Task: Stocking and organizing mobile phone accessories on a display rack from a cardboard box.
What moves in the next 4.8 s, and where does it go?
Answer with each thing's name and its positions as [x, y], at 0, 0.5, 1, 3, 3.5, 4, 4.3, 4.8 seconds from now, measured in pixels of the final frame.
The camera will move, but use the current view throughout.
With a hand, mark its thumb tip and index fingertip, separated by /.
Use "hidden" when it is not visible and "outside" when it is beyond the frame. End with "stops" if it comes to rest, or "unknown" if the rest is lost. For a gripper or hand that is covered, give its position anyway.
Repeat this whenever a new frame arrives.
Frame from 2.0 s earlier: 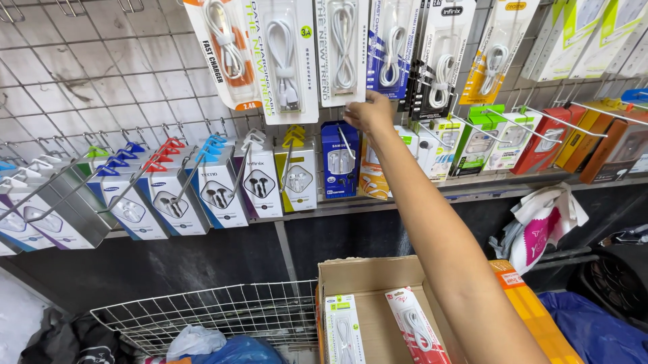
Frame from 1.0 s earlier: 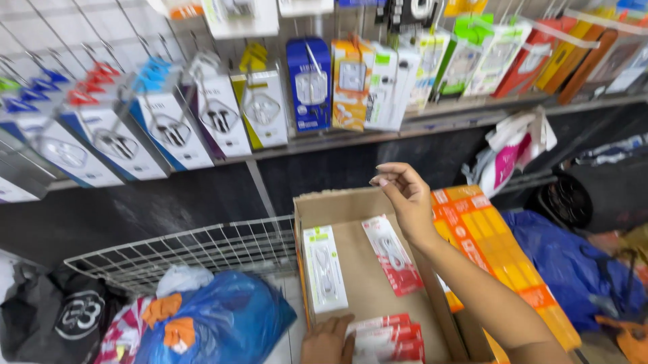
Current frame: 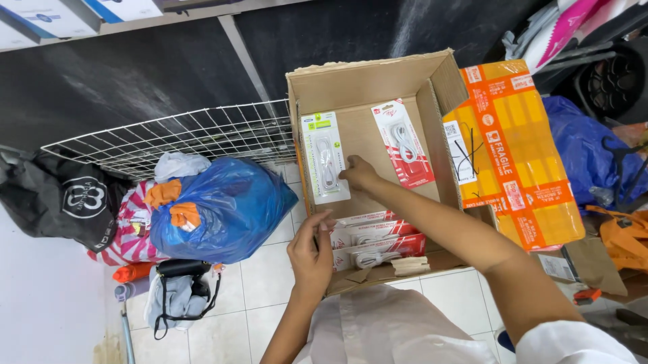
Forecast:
white and green cable pack: [325, 157] [330, 158] [383, 180] hidden hidden outside hidden hidden
left hand: [324, 224]/[327, 212] [332, 221]/[332, 200] [362, 205]/[353, 180] unknown
right hand: [339, 177]/[346, 160] [341, 172]/[339, 168] [395, 208]/[390, 192] outside outside [350, 26]/[345, 5] [378, 107]/[371, 100] [410, 157]/[415, 141]

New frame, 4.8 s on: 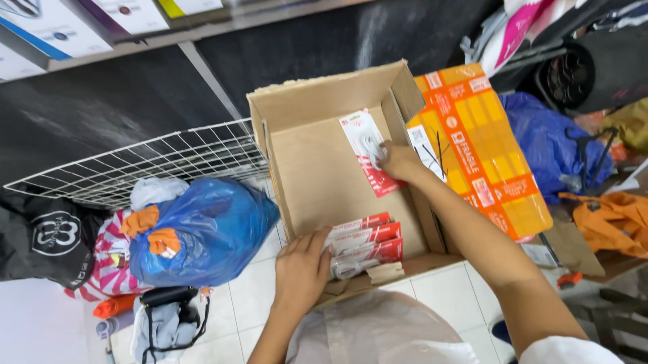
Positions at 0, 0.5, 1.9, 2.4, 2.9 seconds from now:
red and white itel cable pack: [371, 152] [364, 147] [321, 171] [290, 164] [159, 165]
left hand: [329, 250]/[328, 228] [329, 247]/[327, 223] [306, 177]/[313, 169] [302, 202]/[307, 193] [209, 203]/[218, 193]
right hand: [378, 164]/[382, 148] [372, 168]/[377, 136] [370, 197]/[359, 192] [340, 201]/[330, 194] [264, 197]/[257, 183]

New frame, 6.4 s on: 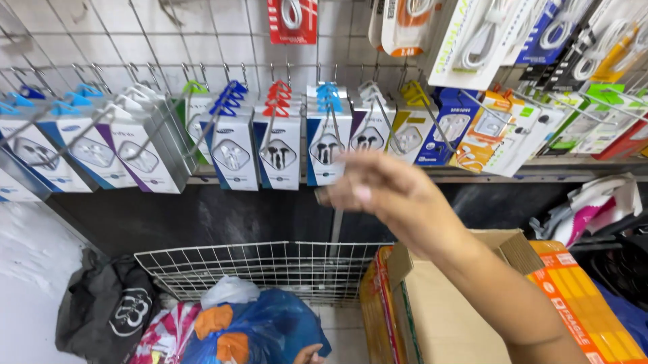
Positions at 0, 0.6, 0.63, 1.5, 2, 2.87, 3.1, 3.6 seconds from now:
red and white itel cable pack: [453, 359] [453, 359] [453, 359] [448, 356] outside [470, 302] [464, 301] [431, 290]
left hand: [320, 353]/[322, 344] [401, 340]/[403, 329] [408, 338]/[410, 327] [453, 352]/[449, 332] outside [456, 303]/[455, 291] [457, 317]/[459, 311] [426, 305]/[427, 300]
right hand: [360, 193]/[340, 163] [448, 317]/[439, 309] [451, 322]/[441, 313] outside/[456, 360] outside/[454, 353] [498, 323]/[500, 320] [489, 327]/[489, 322] [459, 354]/[446, 343]

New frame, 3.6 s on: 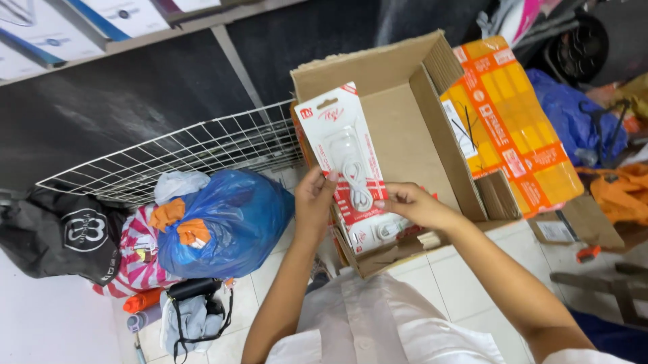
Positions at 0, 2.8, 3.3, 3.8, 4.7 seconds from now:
red and white itel cable pack: [380, 219] [380, 219] [380, 219] [373, 205] [354, 155]
right hand: [377, 210]/[366, 202] outside [373, 169]/[361, 160] [410, 220]/[390, 205] [385, 162]/[375, 163]

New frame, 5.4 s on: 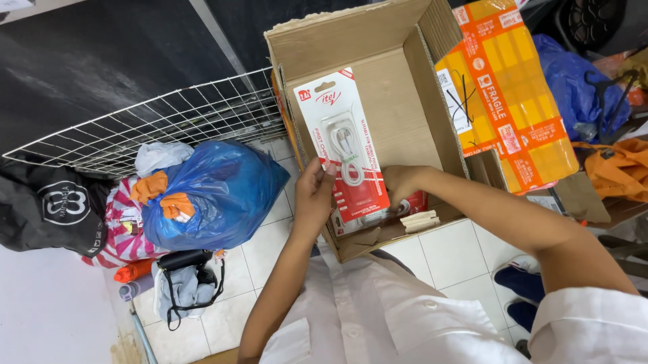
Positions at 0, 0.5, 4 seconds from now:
red and white itel cable pack: [341, 145] [314, 145] hidden
red and white itel cable pack: [383, 212] [383, 115] hidden
left hand: [334, 167]/[339, 164] [302, 164]/[312, 151] unknown
right hand: [395, 211]/[380, 195] [401, 136]/[399, 117] unknown

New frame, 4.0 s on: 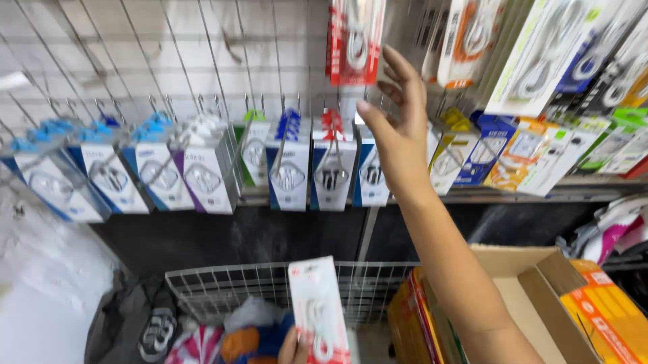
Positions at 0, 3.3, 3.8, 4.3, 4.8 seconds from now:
red and white itel cable pack: hidden [360, 63] [357, 87] [357, 87] hidden
right hand: [361, 107]/[391, 51] [379, 66]/[382, 64] [424, 176]/[427, 150] outside/[491, 355] outside

